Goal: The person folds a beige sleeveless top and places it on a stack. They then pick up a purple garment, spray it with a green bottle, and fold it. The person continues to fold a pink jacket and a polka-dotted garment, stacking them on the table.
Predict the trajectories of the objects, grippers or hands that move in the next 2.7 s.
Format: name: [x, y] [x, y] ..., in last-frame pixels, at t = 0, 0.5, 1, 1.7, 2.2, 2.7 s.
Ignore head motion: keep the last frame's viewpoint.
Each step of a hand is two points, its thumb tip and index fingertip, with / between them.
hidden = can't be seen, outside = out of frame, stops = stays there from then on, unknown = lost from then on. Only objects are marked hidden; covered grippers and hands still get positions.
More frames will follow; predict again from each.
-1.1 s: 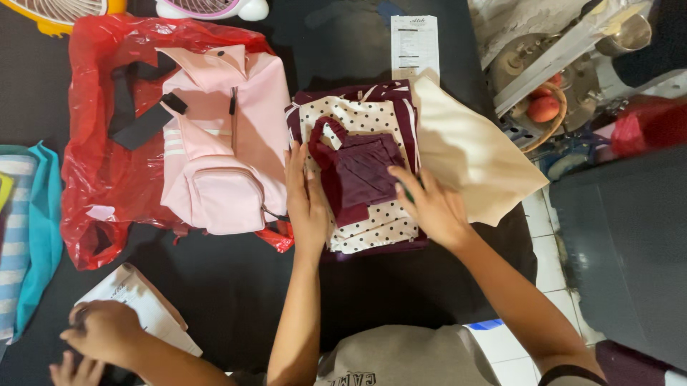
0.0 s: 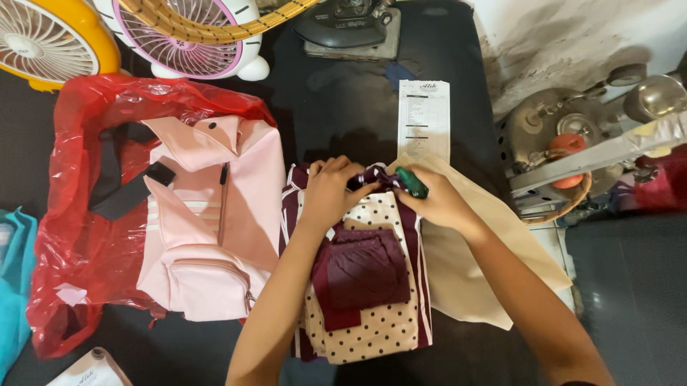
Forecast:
green spray bottle: [411, 182] [393, 155] [459, 143] [455, 295] [454, 306] [431, 310]
small white garment: hidden [363, 177] [418, 155] [389, 245] [393, 253] [398, 265]
left hand: [375, 187]/[362, 174] [364, 214]/[362, 192] [340, 211]/[333, 185] [321, 262]/[314, 227] [411, 291]/[403, 241] [392, 303]/[369, 251]
right hand: [396, 195]/[398, 175] [385, 171]/[369, 154] [437, 162]/[437, 145] [425, 286]/[426, 277] [428, 302]/[450, 274] [416, 309]/[426, 271]

